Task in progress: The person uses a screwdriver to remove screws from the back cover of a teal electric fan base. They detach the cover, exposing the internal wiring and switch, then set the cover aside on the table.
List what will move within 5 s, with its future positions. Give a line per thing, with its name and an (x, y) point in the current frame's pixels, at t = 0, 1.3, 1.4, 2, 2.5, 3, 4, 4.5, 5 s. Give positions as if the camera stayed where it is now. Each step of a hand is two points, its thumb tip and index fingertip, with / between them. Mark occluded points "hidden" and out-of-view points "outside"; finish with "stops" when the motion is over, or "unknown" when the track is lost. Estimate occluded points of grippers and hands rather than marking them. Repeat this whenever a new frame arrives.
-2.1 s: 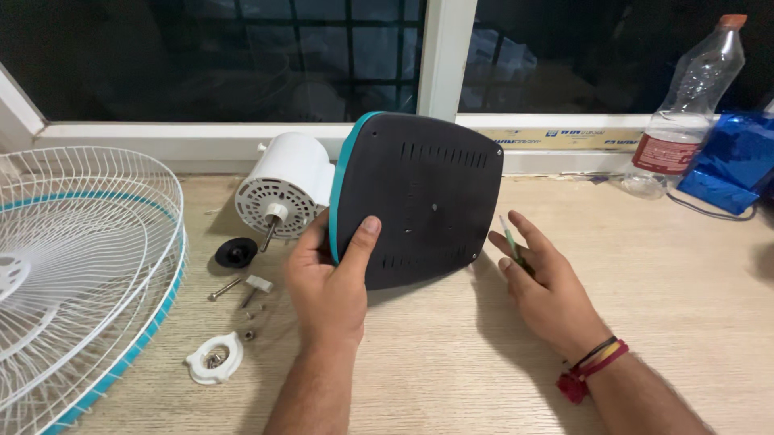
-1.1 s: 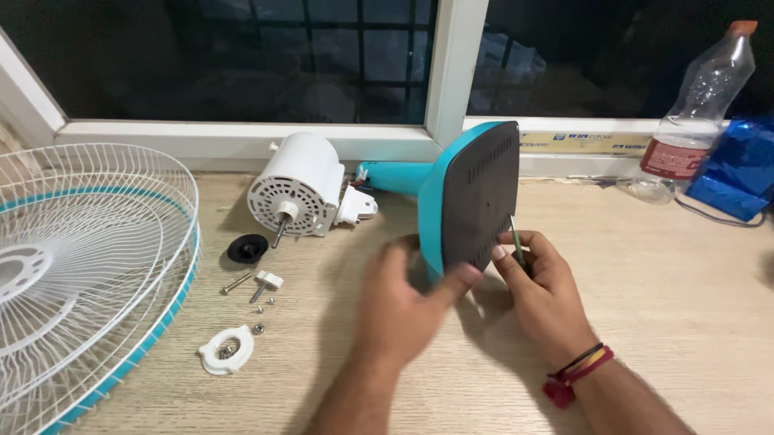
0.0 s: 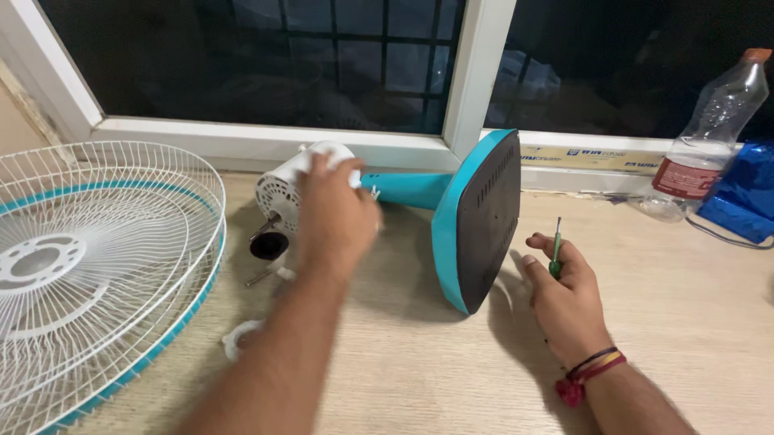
teal fan base with black cover: (475, 217) (459, 202) (457, 203) (452, 205) (454, 200) stops
green screwdriver: (556, 254) (528, 266) (531, 268) (488, 321) (490, 327) (489, 326) (483, 322) (490, 331) (488, 327)
white fan motor: (296, 185) (312, 195) stops
small silver screw: (499, 268) (499, 268) (499, 268) hidden hidden hidden (445, 306) stops
left hand: (367, 191)/(361, 165) (468, 271)/(424, 220) (462, 267)/(418, 217) (456, 284)/(435, 269) (451, 281)/(428, 253) (453, 282)/(430, 257) (458, 277)/(434, 252) stops
right hand: (527, 262)/(529, 246) (509, 273)/(512, 273) (510, 269)/(501, 270) (496, 331)/(489, 334) (494, 329)/(488, 333) (491, 325)/(487, 337) (485, 314)/(488, 330) (480, 330)/(476, 324) (496, 319)/(497, 304)

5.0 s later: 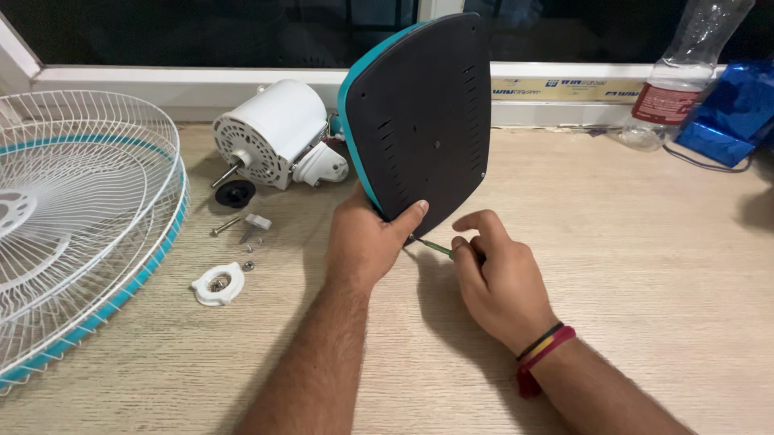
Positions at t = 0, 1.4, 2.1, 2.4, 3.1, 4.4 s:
green screwdriver: (450, 253) (454, 247) (510, 227) stops
right hand: (460, 246)/(462, 232) (464, 238)/(461, 238) (512, 235)/(517, 229) (433, 243)/(433, 241) (421, 239)/(425, 237) (416, 237)/(424, 244)

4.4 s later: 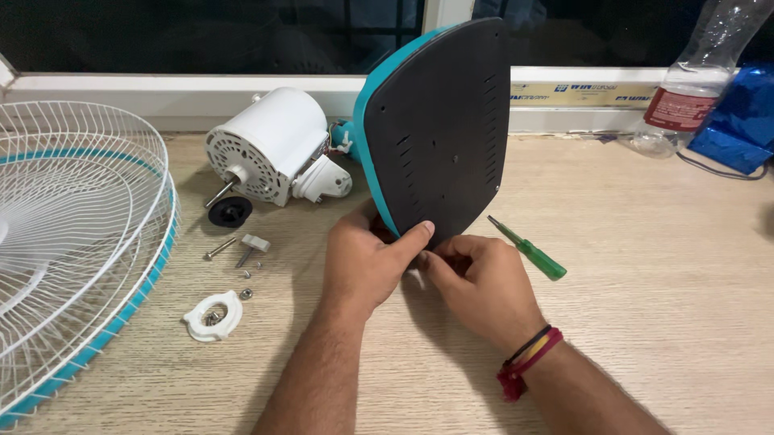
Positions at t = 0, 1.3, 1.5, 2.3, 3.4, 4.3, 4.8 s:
small silver screw: (422, 255) (426, 258) (422, 256) (427, 257) (383, 281) hidden hidden
left hand: (424, 227)/(413, 212) (426, 228)/(412, 213) (425, 228)/(410, 213) (428, 227)/(412, 212) (370, 278)/(375, 276) (249, 273)/(254, 273) (254, 260)/(263, 255)
right hand: (428, 261)/(435, 268) (428, 269)/(436, 264) (428, 262)/(438, 269) (433, 262)/(440, 268) (395, 284)/(385, 289) (390, 292)/(385, 281) (396, 284)/(391, 279)

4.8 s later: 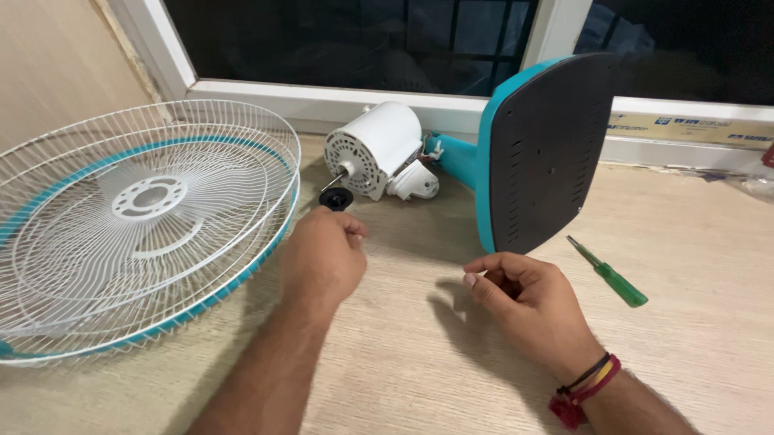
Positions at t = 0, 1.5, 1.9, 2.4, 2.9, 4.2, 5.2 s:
teal fan base with black cover: (539, 155) (556, 172) stops
green screwdriver: (607, 272) (601, 245) (608, 266) (585, 275) (589, 276) (591, 284) (592, 285)
small silver screw: (579, 209) (579, 209) (563, 233) (543, 262) stops
left hand: (354, 238)/(361, 236) (536, 212)/(503, 185) (541, 237)/(483, 168) (538, 241)/(489, 174) (540, 238)/(489, 173) stops
right hand: (472, 279)/(468, 275) (597, 252)/(590, 239) (616, 278)/(592, 260) (596, 271)/(591, 284) (593, 273)/(589, 283) (579, 288)/(583, 281) (594, 296)/(590, 291)

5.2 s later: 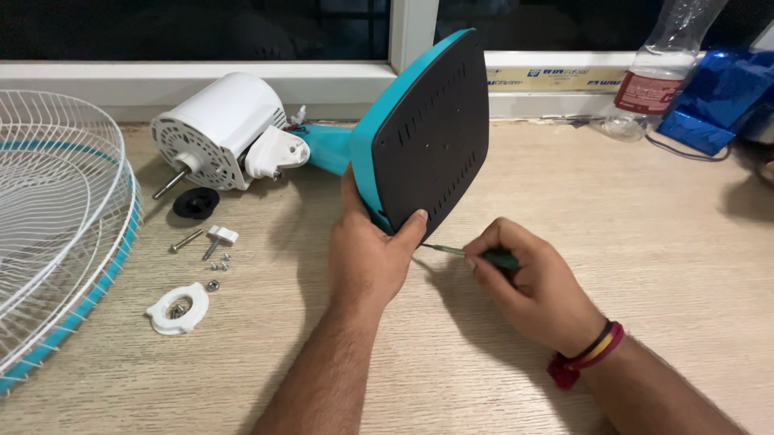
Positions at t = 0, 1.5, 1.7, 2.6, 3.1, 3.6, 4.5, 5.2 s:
green screwdriver: (472, 254) (494, 245) (517, 227) stops
right hand: (475, 264)/(472, 259) (489, 258)/(486, 248) (505, 233)/(504, 224) (427, 242)/(428, 251) (425, 251)/(429, 235) (429, 243)/(430, 250) (428, 249)/(430, 242) (438, 248)/(438, 245)

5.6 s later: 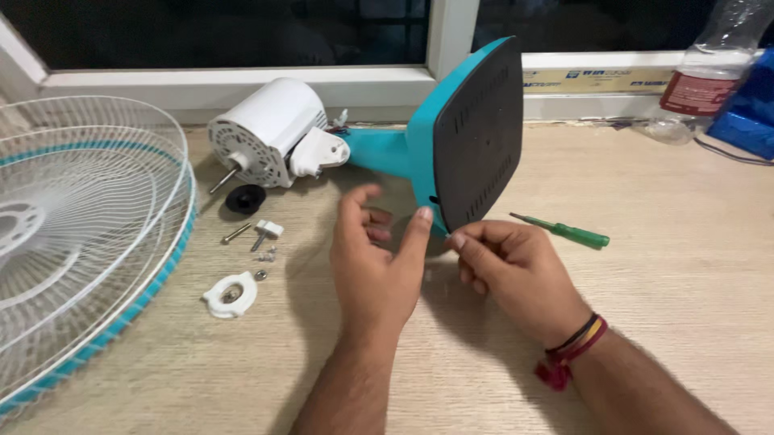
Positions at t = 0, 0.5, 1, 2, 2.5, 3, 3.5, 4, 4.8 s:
green screwdriver: (562, 231) (562, 231) (562, 231) (562, 231) (562, 231) (549, 221) (558, 190) (474, 212) (376, 215)
small silver screw: (450, 239) (424, 260) hidden hidden hidden hidden hidden hidden hidden
left hand: (427, 214)/(381, 188) (414, 261)/(416, 257) (259, 226)/(254, 227) (258, 228)/(257, 229) (268, 219)/(265, 215) (421, 197)/(394, 159) (417, 200)/(393, 170) (463, 249)/(456, 229) (370, 214)/(384, 200)
right hand: (458, 240)/(446, 249) (431, 259)/(416, 269) (428, 259)/(414, 255) (433, 258)/(418, 254) (443, 249)/(429, 251) (507, 215)/(510, 199) (553, 203)/(548, 198) (473, 221)/(466, 219) (496, 206)/(500, 177)

